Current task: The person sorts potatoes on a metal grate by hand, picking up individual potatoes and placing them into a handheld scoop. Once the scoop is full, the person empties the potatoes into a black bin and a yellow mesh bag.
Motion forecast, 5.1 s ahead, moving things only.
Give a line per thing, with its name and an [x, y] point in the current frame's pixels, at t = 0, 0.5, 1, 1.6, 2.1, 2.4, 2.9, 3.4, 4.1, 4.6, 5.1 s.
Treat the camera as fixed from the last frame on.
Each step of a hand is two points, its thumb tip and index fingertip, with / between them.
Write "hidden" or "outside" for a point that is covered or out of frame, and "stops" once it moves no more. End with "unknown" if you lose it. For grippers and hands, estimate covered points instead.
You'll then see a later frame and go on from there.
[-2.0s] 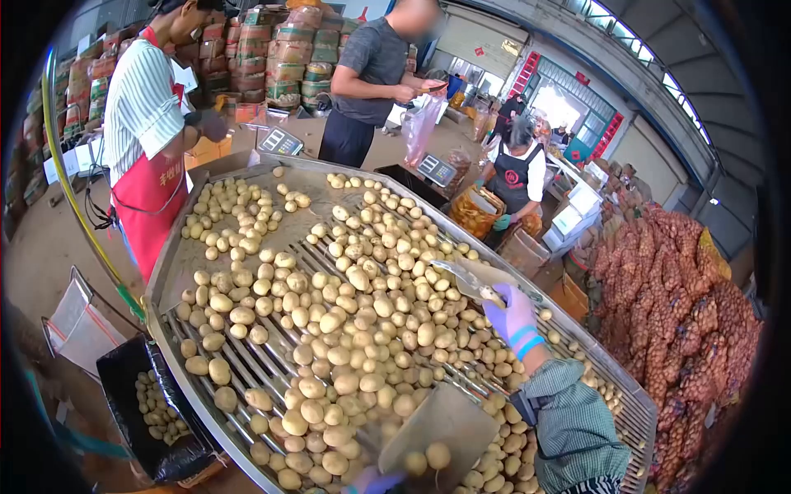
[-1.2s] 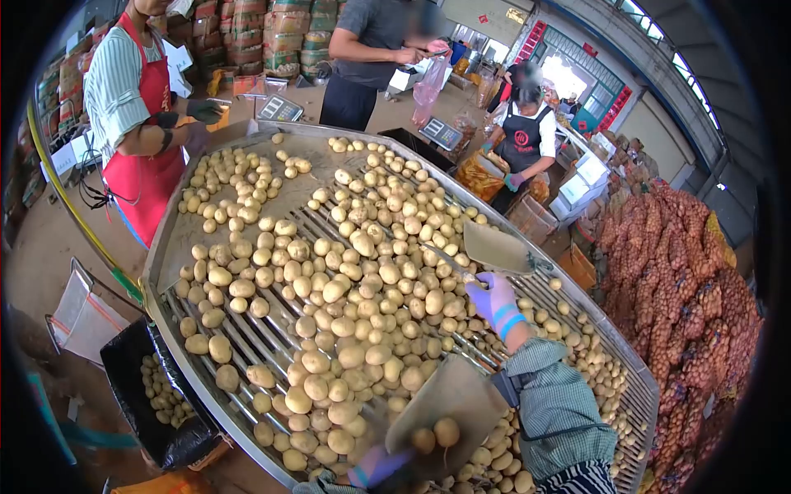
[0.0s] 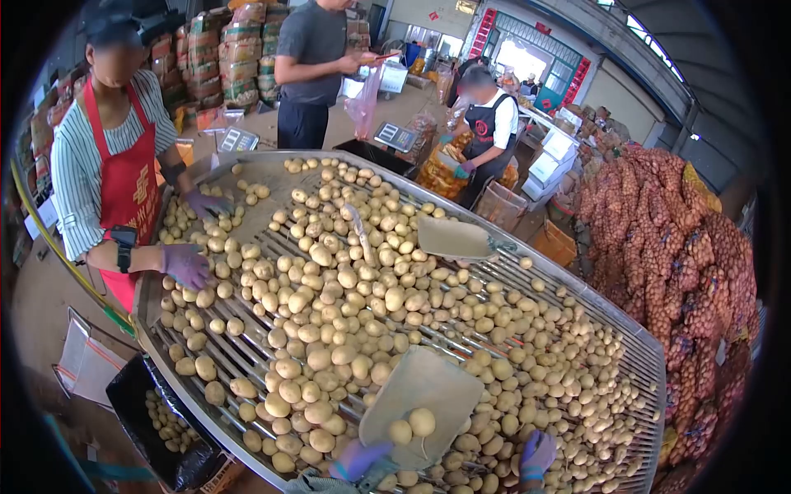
right hand: [531, 436]/[538, 433] [533, 431]/[531, 436] [534, 432]/[533, 436] [534, 432]/[531, 440] [533, 431]/[531, 439] [533, 430]/[531, 437] [534, 430]/[532, 435] [533, 430]/[531, 436] [533, 430]/[531, 437] [537, 428]/[536, 431] [486, 342]/[487, 342]

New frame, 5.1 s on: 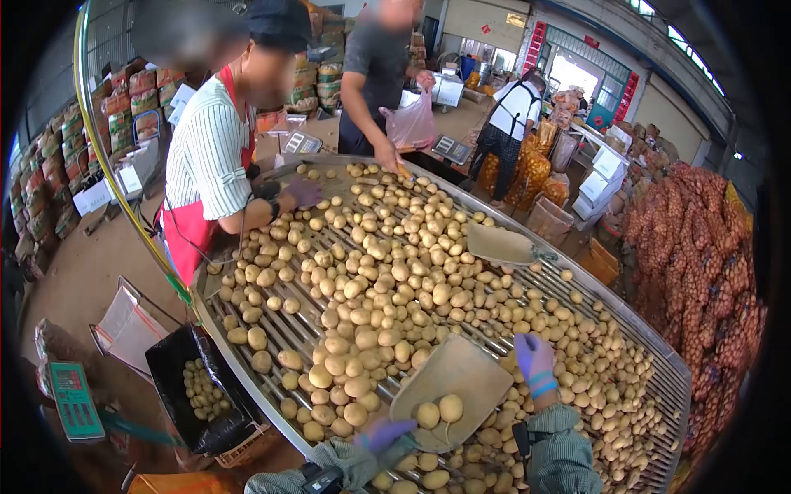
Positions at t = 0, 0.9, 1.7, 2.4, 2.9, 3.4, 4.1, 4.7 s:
grey metal scoop: [451, 393] [447, 394] [451, 397] [437, 372] [523, 403] [544, 430] [549, 456] [534, 478]
curved knife with wooden handle: [427, 253] [427, 253] [504, 237] [622, 492] hidden hidden hidden hidden
left hand: [413, 423]/[422, 417] [412, 424]/[417, 423] [408, 423]/[410, 424] [395, 420]/[399, 417] [487, 454]/[486, 446] [512, 480]/[512, 484] outside outside
right hand: [518, 338]/[520, 340] [453, 229]/[473, 228] [495, 233]/[492, 232] [630, 487]/[619, 490] unknown

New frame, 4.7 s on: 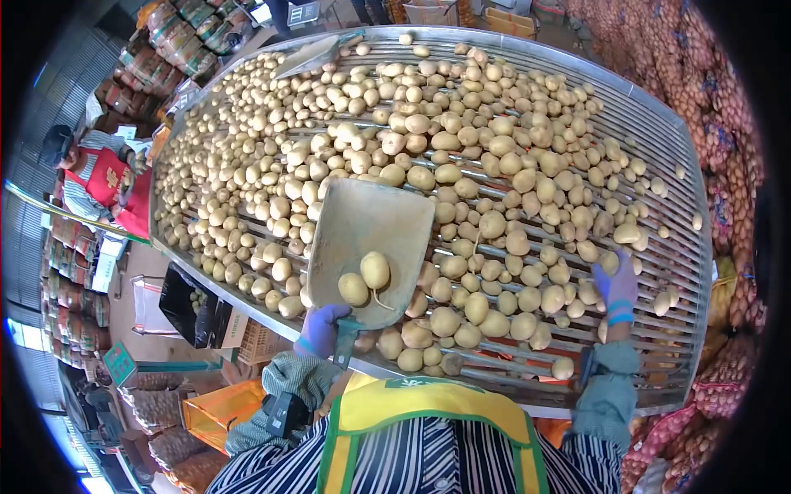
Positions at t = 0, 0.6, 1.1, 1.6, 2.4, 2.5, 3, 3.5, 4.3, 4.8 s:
grey metal scoop: [370, 249] [348, 252] [273, 231] [278, 254] [288, 255] [289, 255] [293, 254] [289, 252] [286, 251] [280, 249]
yellow potato: [608, 263] [541, 260] hidden hidden hidden hidden hidden hidden hidden hidden
yellow potato with a root: hidden hidden [424, 283] [415, 277] [392, 275] [413, 259] [466, 254] stops
round yellow potato: hidden hidden hidden hidden [387, 300] [387, 300] [389, 298] [269, 251] [261, 251] [257, 252]
oval yellow potato: hidden hidden [375, 231] [375, 231] [375, 231] [375, 231] [375, 231] [375, 231] [295, 236] [298, 245]
yellow potato: hidden hidden hidden hidden hidden hidden hidden hidden [297, 271] [348, 288]
left hand: [342, 307]/[353, 299] [303, 298]/[316, 283] [258, 279]/[271, 278] [256, 300]/[266, 294] [261, 302]/[274, 290] [260, 300]/[274, 290] [263, 296]/[279, 291] [260, 297]/[275, 284] stops
right hand: [594, 268]/[615, 250] [520, 263]/[550, 251] [418, 282]/[432, 265] [401, 288]/[421, 264] [378, 289]/[393, 267] [404, 272]/[415, 258] [398, 308]/[410, 289] [311, 252]/[322, 244] [302, 220]/[314, 218] [324, 293]/[338, 269]

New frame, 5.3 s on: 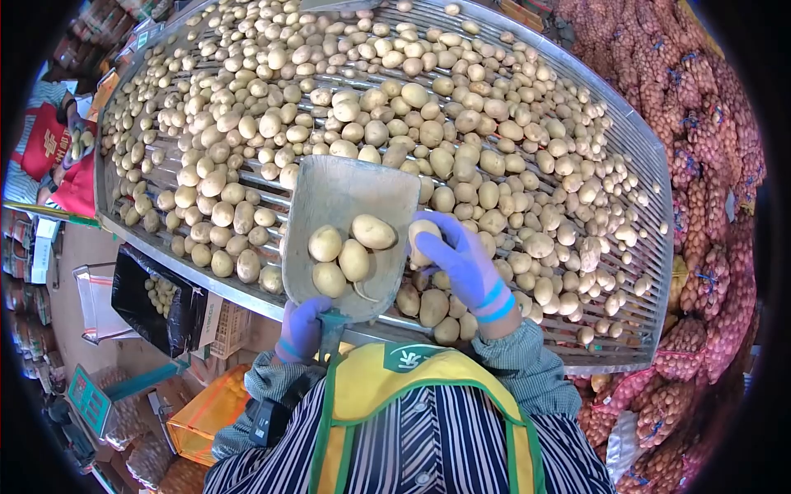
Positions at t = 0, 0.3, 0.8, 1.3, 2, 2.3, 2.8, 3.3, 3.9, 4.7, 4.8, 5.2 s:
grey metal scoop: [350, 235] [337, 233] [348, 236] [350, 235] [343, 234] [354, 239] [354, 237] [352, 239] [353, 238] [344, 238] [343, 238] [295, 213]
round yellow potato: [325, 243] [315, 241] [326, 242] [326, 243] [326, 243] [338, 246] [339, 246] [338, 245] [334, 245] [325, 246] [313, 244] [267, 219]
oval yellow potato: [373, 231] [360, 225] [371, 230] [374, 232] [365, 233] [375, 240] [372, 240] [371, 238] [369, 235] [364, 243] [363, 245] [316, 221]
large oval yellow potato: [433, 308] [433, 308] [431, 308] [413, 254] [318, 209] [332, 211] [328, 212] [329, 210] [328, 211] [329, 219] [317, 218] [266, 202]
pair of yellow potatoes: hidden hidden hidden hidden hidden hidden hidden [540, 303] [534, 267] [360, 223] [347, 232] [296, 212]
left hand: [325, 301]/[335, 283] [320, 301]/[330, 284] [322, 298]/[331, 283] [324, 302]/[333, 280] [320, 302]/[331, 291] [324, 301]/[335, 293] [325, 301]/[336, 293] [322, 300]/[334, 294] [319, 297]/[327, 291] [323, 305]/[330, 288] [309, 303]/[317, 287] [268, 278]/[273, 268]
right hand: [420, 239]/[415, 221] [473, 254]/[488, 233] [427, 324]/[435, 289] [427, 251]/[419, 240] [450, 339]/[476, 325] [454, 333]/[476, 315] [554, 307]/[562, 293] [529, 316]/[546, 294] [565, 261]/[525, 246] [357, 208]/[363, 174] [399, 128]/[407, 112] [399, 105]/[403, 84]

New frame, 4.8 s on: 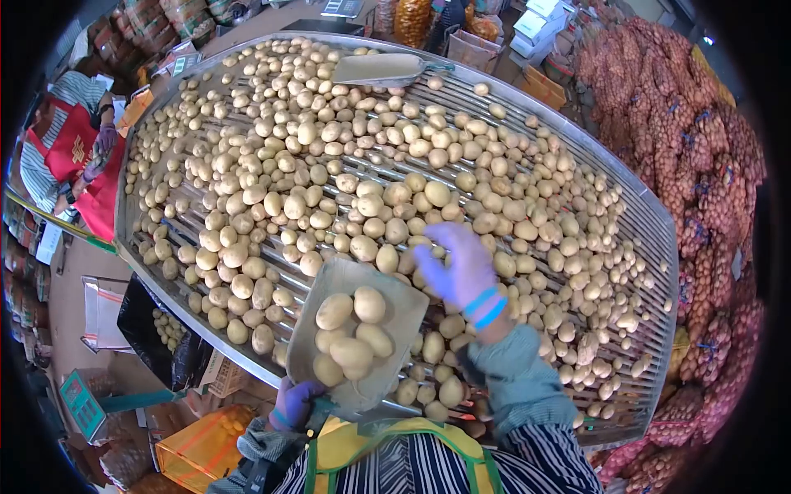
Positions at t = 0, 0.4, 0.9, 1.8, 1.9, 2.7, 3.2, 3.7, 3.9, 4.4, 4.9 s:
grey metal scoop: [356, 333] [313, 302] [312, 305] [310, 299] [310, 298] [309, 295] [311, 303] [298, 302] [299, 304] [299, 304] [308, 300]
round yellow potato: [329, 340] [288, 310] [287, 313] [284, 309] [285, 309] [285, 308] [284, 312] hidden hidden hidden hidden
oval yellow potato: [374, 340] [331, 309] [331, 306] [331, 302] [331, 301] [332, 300] [331, 306] [319, 304] [321, 307] [320, 306] [328, 302]
large oval yellow potato: [334, 311] [286, 285] [285, 286] [281, 281] [282, 280] [283, 278] [283, 282] [273, 280] [272, 283] [271, 282] [277, 279]
pair of yellow potatoes: [361, 329] [315, 300] [320, 290] [309, 287] [310, 287] [312, 284] [309, 287] [294, 285] [296, 288] [294, 288] [302, 285]
round yellow potato: hidden hidden hidden [384, 261] [387, 270] [373, 282] [335, 344] [319, 333] [323, 336] [322, 336] [330, 331]
left hand: [320, 387]/[328, 374] [283, 359]/[289, 350] [282, 364]/[285, 354] [286, 355]/[290, 356] [288, 355]/[292, 345] [281, 356]/[289, 340] [277, 359]/[283, 348] [272, 354]/[275, 348] [274, 360]/[276, 356] [273, 355]/[276, 355] [278, 352]/[283, 353]
right hand: [420, 250]/[429, 233] [422, 202]/[427, 179] [419, 208]/[428, 194] [376, 268]/[388, 247] [382, 278]/[391, 256] [358, 300]/[378, 258] [471, 235]/[482, 223] [403, 269]/[420, 252] [496, 233]/[499, 232] [479, 230]/[484, 221] [453, 291]/[444, 269]

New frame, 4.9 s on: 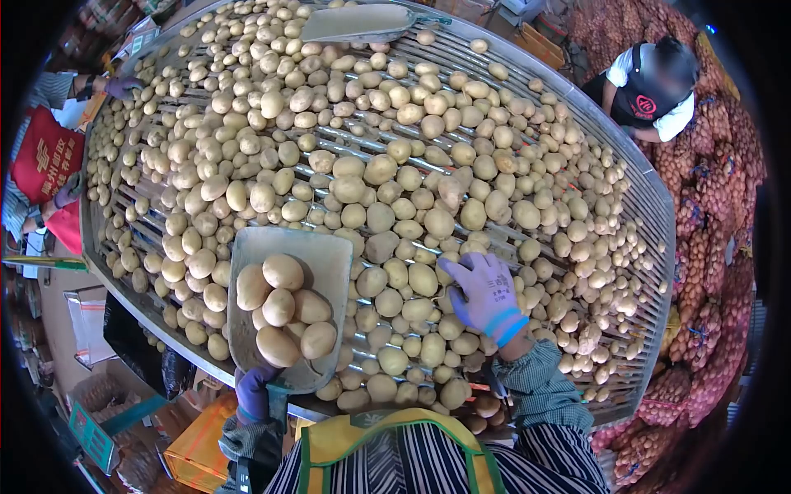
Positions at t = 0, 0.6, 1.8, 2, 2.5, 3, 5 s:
grey metal scoop: [289, 306] [291, 305] [297, 304] [288, 306] [286, 307] [293, 304] [265, 307]
large oval yellow potato: [251, 287] [253, 284] [257, 285] [252, 287] [251, 286] [256, 285] [234, 300]
round yellow potato: [318, 340] [321, 334] [327, 338] [318, 340] [314, 339] [325, 339] [295, 356]
oval yellow potato: [423, 279] hidden [330, 285] [323, 287] [320, 286] [330, 280] [304, 303]
round yellow potato: hidden hidden hidden hidden [525, 211] [394, 268] hidden
left hand: [264, 370]/[270, 370] [270, 371]/[271, 363] [277, 374]/[280, 363] [268, 372]/[270, 355] [267, 373]/[267, 355] [272, 374]/[278, 354] [244, 367]/[250, 366]
right hand: [455, 292]/[445, 267] [415, 287]/[422, 268] [481, 249]/[494, 231] [461, 253]/[472, 234] [519, 224]/[533, 201] [402, 244]/[366, 245] [548, 173]/[559, 174]

